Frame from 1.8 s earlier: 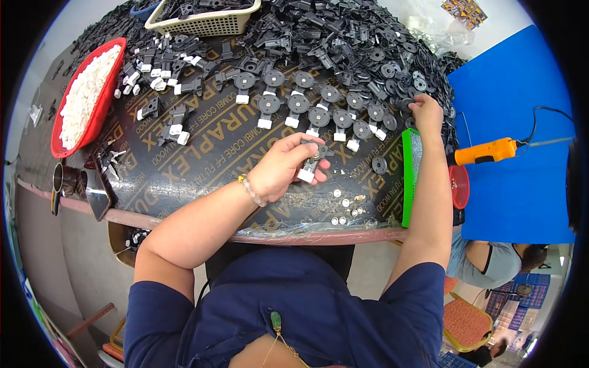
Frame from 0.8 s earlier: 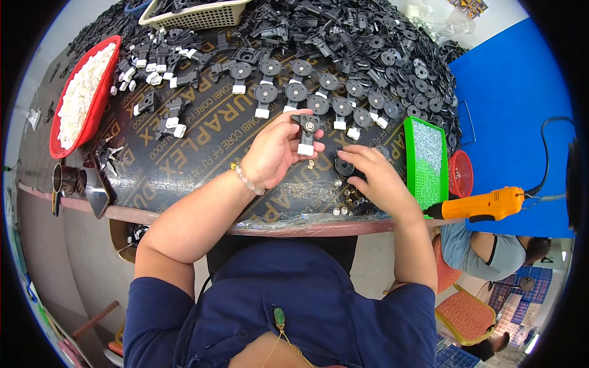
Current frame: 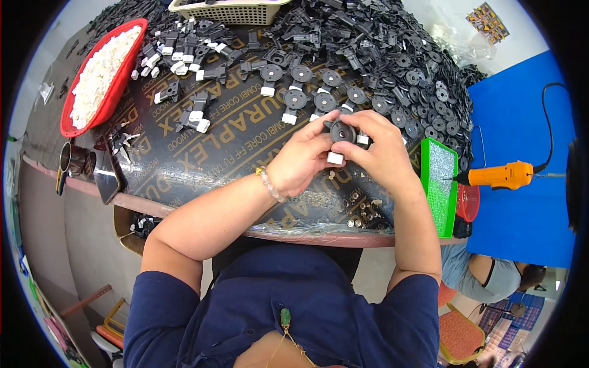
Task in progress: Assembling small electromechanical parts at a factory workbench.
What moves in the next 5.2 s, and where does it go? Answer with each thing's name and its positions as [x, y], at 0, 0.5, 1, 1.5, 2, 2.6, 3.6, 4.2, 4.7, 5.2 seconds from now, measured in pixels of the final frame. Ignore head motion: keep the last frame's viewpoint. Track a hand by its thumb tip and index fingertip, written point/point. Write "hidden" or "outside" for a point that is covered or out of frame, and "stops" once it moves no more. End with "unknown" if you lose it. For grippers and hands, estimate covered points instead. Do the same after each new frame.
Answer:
black bracket with white tip: [338, 150] [263, 118] [268, 104] stops
black plastic disc: [342, 133] [264, 106] [272, 91] stops
black bracket with white tip: hidden hidden [236, 53] [283, 60] [345, 141] [341, 169] [333, 167] [334, 165] [339, 154] [340, 158]
black plastic disc: hidden hidden hidden hidden hidden hidden hidden [420, 129] [368, 137] [348, 143]
small metal bushing: hidden hidden hidden hidden hidden [350, 165] hidden hidden [341, 148] hidden
left hand: [332, 138]/[342, 120] [348, 208]/[354, 217] [347, 205]/[354, 211] [328, 125]/[294, 89] [345, 160]/[347, 130] [342, 175]/[348, 150] [343, 158]/[344, 152] [344, 157]/[344, 150] [333, 141]/[341, 136] [334, 141]/[341, 133]
right hand: [341, 145]/[347, 114] [260, 115]/[267, 92] [243, 62]/[241, 45] [287, 45]/[292, 51] [369, 196]/[371, 189] [357, 166]/[358, 164] [419, 133]/[418, 120] [421, 136]/[425, 126] [365, 148]/[374, 141] [342, 158]/[351, 137]

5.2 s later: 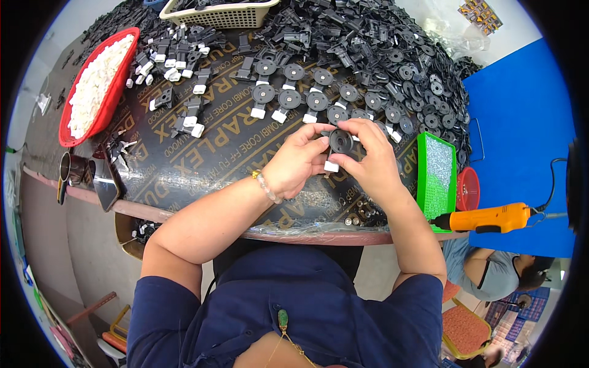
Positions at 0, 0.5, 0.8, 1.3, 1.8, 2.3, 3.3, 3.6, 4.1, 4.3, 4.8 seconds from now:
black bracket with white tip: [334, 156] [332, 151] [332, 155] [328, 145] [329, 147] [237, 100] [240, 93] stops
black plastic disc: [341, 141] [318, 133] [324, 130] [338, 131] [335, 132] [239, 86] [241, 81] stops
black bracket with white tip: [201, 82] [201, 82] [201, 82] [201, 82] [201, 82] [201, 82] [296, 77] [326, 122] [337, 159] [336, 161] [341, 179]
left hand: [327, 140]/[334, 131] [325, 135]/[332, 126] [327, 135]/[335, 129] [321, 129]/[331, 120] [322, 132]/[332, 119] [344, 186]/[361, 164] [278, 100]/[297, 88] [319, 120]/[325, 114] [335, 160]/[342, 139] [334, 162]/[341, 141] [342, 178]/[351, 159]
right hand: [336, 156]/[343, 135] [331, 155]/[333, 124] [338, 148]/[332, 135] [342, 148]/[343, 127] [344, 150]/[339, 116] [249, 96]/[232, 74] [295, 83]/[294, 61] [370, 152]/[369, 130] [380, 192]/[380, 185] [363, 206]/[362, 201] [361, 181]/[368, 180]

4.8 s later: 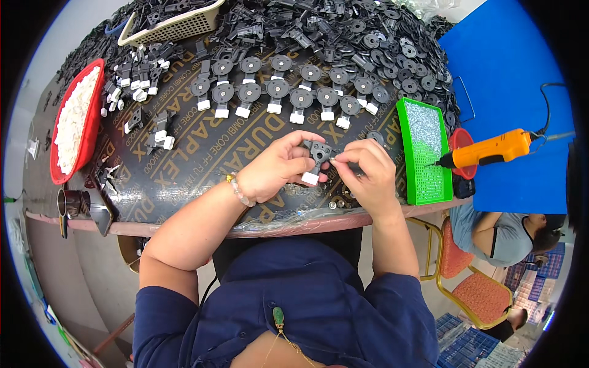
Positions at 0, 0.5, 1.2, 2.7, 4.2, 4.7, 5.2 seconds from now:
black bracket with white tip: [316, 162] [314, 162] [303, 148] [304, 158] [230, 69] [184, 95] [180, 96]
black plastic disc: [375, 139] [372, 138] [346, 143] [315, 146] [237, 56] [180, 85] [178, 84]
black bracket with white tip: [161, 128] [161, 128] [161, 128] [161, 128] [161, 128] [161, 128] [208, 85]
small metal bushing: [332, 159] [317, 155] [305, 139] hidden hidden hidden hidden
left hand: [315, 161]/[324, 140] [315, 158]/[324, 142] [297, 134]/[309, 127] [297, 131]/[317, 126] [307, 168]/[284, 119] [316, 178]/[316, 131] [282, 131]/[267, 90]
right hand: [337, 161]/[343, 159] [373, 135]/[373, 124] [341, 152]/[348, 126] [320, 159]/[309, 141] [242, 64]/[235, 28] [186, 92]/[163, 81] [234, 81]/[223, 66]

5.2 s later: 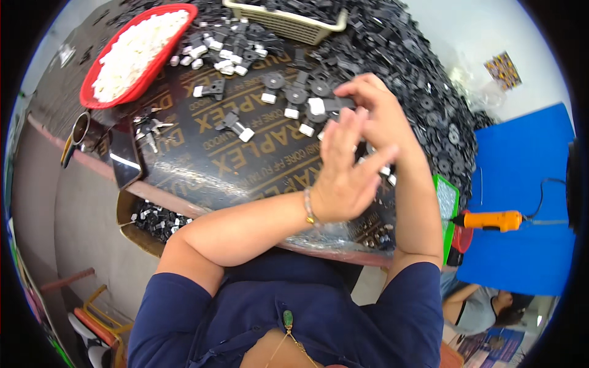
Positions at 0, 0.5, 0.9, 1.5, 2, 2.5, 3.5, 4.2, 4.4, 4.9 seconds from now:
black bracket with white tip: [329, 106] [374, 180] [372, 192] [368, 205] [365, 200] [364, 197] [365, 188] [365, 195] [366, 202] [409, 201]
black plastic disc: hidden hidden hidden hidden hidden hidden [399, 207] [383, 194] [372, 192] [414, 194]
small metal bushing: hidden hidden [385, 228] [376, 200] hidden hidden hidden [367, 188] hidden hidden
left hand: [373, 176]/[391, 146] [366, 178]/[373, 162] [366, 195]/[374, 174] [363, 211]/[375, 191] [369, 194]/[372, 184] [368, 194]/[369, 182] [368, 179]/[370, 173] [363, 181]/[370, 178] [361, 183]/[371, 181] [367, 185]/[371, 178]
right hand: [346, 114]/[341, 95] [392, 232]/[394, 227] [389, 235]/[392, 232] [382, 205]/[383, 202] [440, 160]/[440, 156] [417, 152]/[423, 148] [406, 206]/[402, 195] [380, 208]/[392, 181] [372, 208]/[379, 180] [410, 203]/[416, 184]

